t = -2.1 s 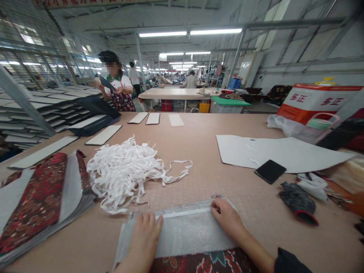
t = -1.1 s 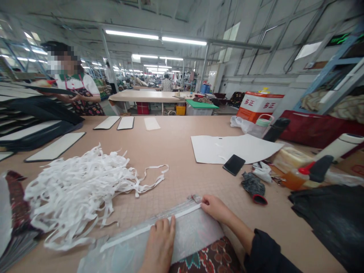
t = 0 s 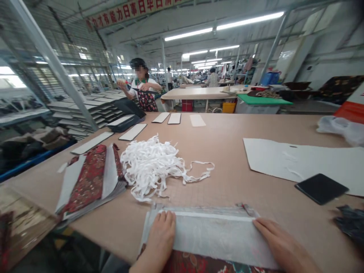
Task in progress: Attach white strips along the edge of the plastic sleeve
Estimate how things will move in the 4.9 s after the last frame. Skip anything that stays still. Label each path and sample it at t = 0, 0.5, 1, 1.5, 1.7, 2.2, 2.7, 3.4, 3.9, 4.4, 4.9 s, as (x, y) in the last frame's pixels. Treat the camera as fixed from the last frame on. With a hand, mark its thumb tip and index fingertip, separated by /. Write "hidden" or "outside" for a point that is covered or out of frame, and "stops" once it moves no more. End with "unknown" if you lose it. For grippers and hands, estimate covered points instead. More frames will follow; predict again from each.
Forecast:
red floral panel with translucent backing: (208, 244) (220, 239) (235, 243) (244, 247) (248, 248) (246, 247) (247, 247) (237, 245) (223, 238) (210, 240) (210, 241)
white tape strip: (206, 215) (209, 211) (203, 210) (207, 210) (207, 210) (206, 210) (205, 210) (202, 210) (190, 208) (181, 209) (194, 209)
left hand: (169, 224)/(176, 215) (190, 210)/(195, 212) (252, 214)/(250, 207) (251, 214)/(253, 216) (248, 217)/(254, 215) (249, 217)/(255, 213) (249, 217)/(254, 214) (243, 214)/(246, 217) (220, 213)/(222, 218) (210, 212)/(211, 218) (186, 211)/(189, 213)
right hand: (270, 237)/(254, 225) (268, 223)/(266, 226) (264, 216)/(259, 204) (262, 216)/(258, 207) (260, 213)/(259, 214) (260, 210)/(257, 211) (258, 209)/(255, 207) (258, 215)/(248, 214) (256, 226)/(247, 221) (221, 219)/(220, 220) (248, 217)/(243, 222)

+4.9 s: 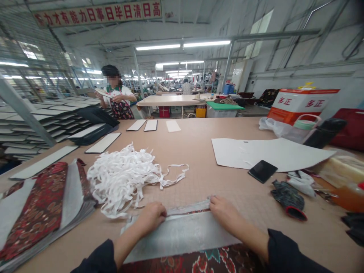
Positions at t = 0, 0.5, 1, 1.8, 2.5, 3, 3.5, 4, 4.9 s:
red floral panel with translucent backing: (185, 241) (172, 248) (158, 253) (151, 261) (150, 263) (158, 255) (159, 252) stops
left hand: (162, 218)/(165, 220) (160, 223)/(159, 225) (154, 225)/(150, 228) (134, 243)/(138, 239) (134, 240)/(138, 239) (128, 239)/(135, 231) (130, 234)/(129, 222) (130, 236)/(134, 233) (130, 237)/(137, 226)
right hand: (215, 208)/(212, 214) (198, 220)/(194, 222) (161, 229)/(160, 230) (143, 229)/(142, 234) (142, 238)/(140, 238) (160, 223)/(158, 223) (146, 222)/(138, 217) (139, 222)/(135, 228) (138, 222)/(136, 223)

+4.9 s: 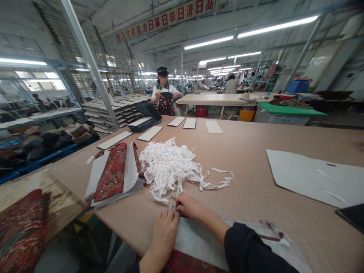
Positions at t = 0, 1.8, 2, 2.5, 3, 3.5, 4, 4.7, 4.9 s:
red floral panel with translucent backing: (202, 247) hidden hidden hidden hidden (47, 216) stops
white tape strip: hidden hidden (203, 181) (300, 187) (220, 216) (210, 222) (203, 225) (228, 218) (230, 226)
left hand: (172, 220)/(179, 213) (208, 253)/(212, 249) (199, 201)/(205, 191) (193, 177)/(196, 175) (212, 197)/(215, 199) (182, 206)/(180, 208) (171, 195)/(171, 196) (222, 244)/(222, 248) (202, 236)/(196, 237)
right hand: (179, 209)/(178, 209) (219, 203)/(215, 203) (206, 187)/(204, 187) (294, 166)/(291, 169) (238, 231)/(232, 229) (245, 238)/(242, 240) (239, 260)/(238, 256) (236, 211)/(236, 206) (261, 213)/(259, 208)

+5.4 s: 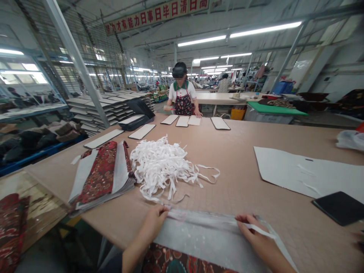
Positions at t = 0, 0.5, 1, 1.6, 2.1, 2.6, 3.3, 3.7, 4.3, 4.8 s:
red floral panel with translucent backing: (206, 247) (206, 247) (206, 247) (206, 247) (206, 247) (206, 247) (206, 247) (206, 247) (215, 240) (231, 249)
white tape strip: (208, 217) (205, 218) (205, 218) (207, 218) (204, 215) (207, 214) (205, 214) (211, 217) (216, 216) (212, 216)
left hand: (167, 214)/(169, 215) (166, 214)/(167, 211) (166, 214)/(170, 212) (172, 224)/(183, 214) (207, 228)/(215, 223) (214, 228)/(227, 219) (219, 231)/(227, 221) (171, 224)/(183, 215) (208, 215)/(213, 218) (258, 223)/(257, 222)
right hand: (238, 222)/(237, 223) (236, 224)/(234, 224) (236, 224)/(234, 225) (239, 224)/(236, 226) (251, 224)/(246, 224) (271, 228)/(264, 224) (263, 226)/(254, 224) (274, 244)/(258, 235) (281, 237)/(277, 238) (277, 232)/(270, 221)

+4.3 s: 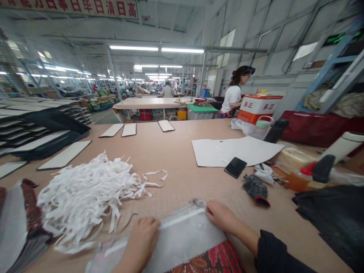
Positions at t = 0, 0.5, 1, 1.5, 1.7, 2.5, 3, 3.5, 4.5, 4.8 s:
red floral panel with translucent backing: (173, 248) (189, 245) (191, 246) (197, 245) (198, 246) (196, 246) (188, 249) (170, 252) (167, 262) (149, 272)
white tape strip: (163, 226) (158, 229) (161, 227) (163, 226) (163, 226) (162, 226) (154, 230) (126, 244) (146, 235) hidden
left hand: (154, 232)/(160, 230) (195, 211)/(195, 211) (198, 210)/(199, 211) (198, 213)/(201, 210) (198, 213)/(201, 208) (198, 213)/(201, 208) (190, 214)/(193, 216) (160, 229)/(161, 234) (131, 245)/(135, 244) (134, 245)/(134, 249)
right hand: (210, 213)/(209, 216) (206, 212)/(201, 205) (207, 207)/(203, 200) (203, 203)/(203, 207) (203, 204)/(202, 206) (203, 201)/(200, 201) (201, 210)/(195, 213) (200, 219)/(193, 218) (201, 217)/(197, 221) (148, 243)/(146, 245)

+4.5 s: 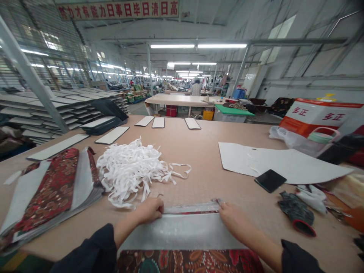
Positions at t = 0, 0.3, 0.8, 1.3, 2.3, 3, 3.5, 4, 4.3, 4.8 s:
red floral panel with translucent backing: (187, 240) (171, 241) (173, 243) (165, 245) (157, 249) (167, 247) (169, 244) (167, 244) (169, 242) (169, 242)
left hand: (159, 214)/(162, 215) (162, 215)/(161, 219) (153, 217)/(152, 219) (149, 216)/(147, 221) (138, 228)/(143, 228) (138, 226)/(142, 223) (137, 226)/(139, 227) (134, 224)/(135, 223) (133, 223)/(134, 213) (136, 227)/(141, 222)
right hand: (224, 214)/(218, 217) (172, 218)/(171, 219) (190, 217)/(186, 221) (165, 222)/(164, 225) (144, 222)/(143, 225) (164, 218)/(163, 219) (156, 229)/(151, 227) (148, 221)/(141, 211) (147, 213)/(140, 212) (143, 212)/(140, 217)

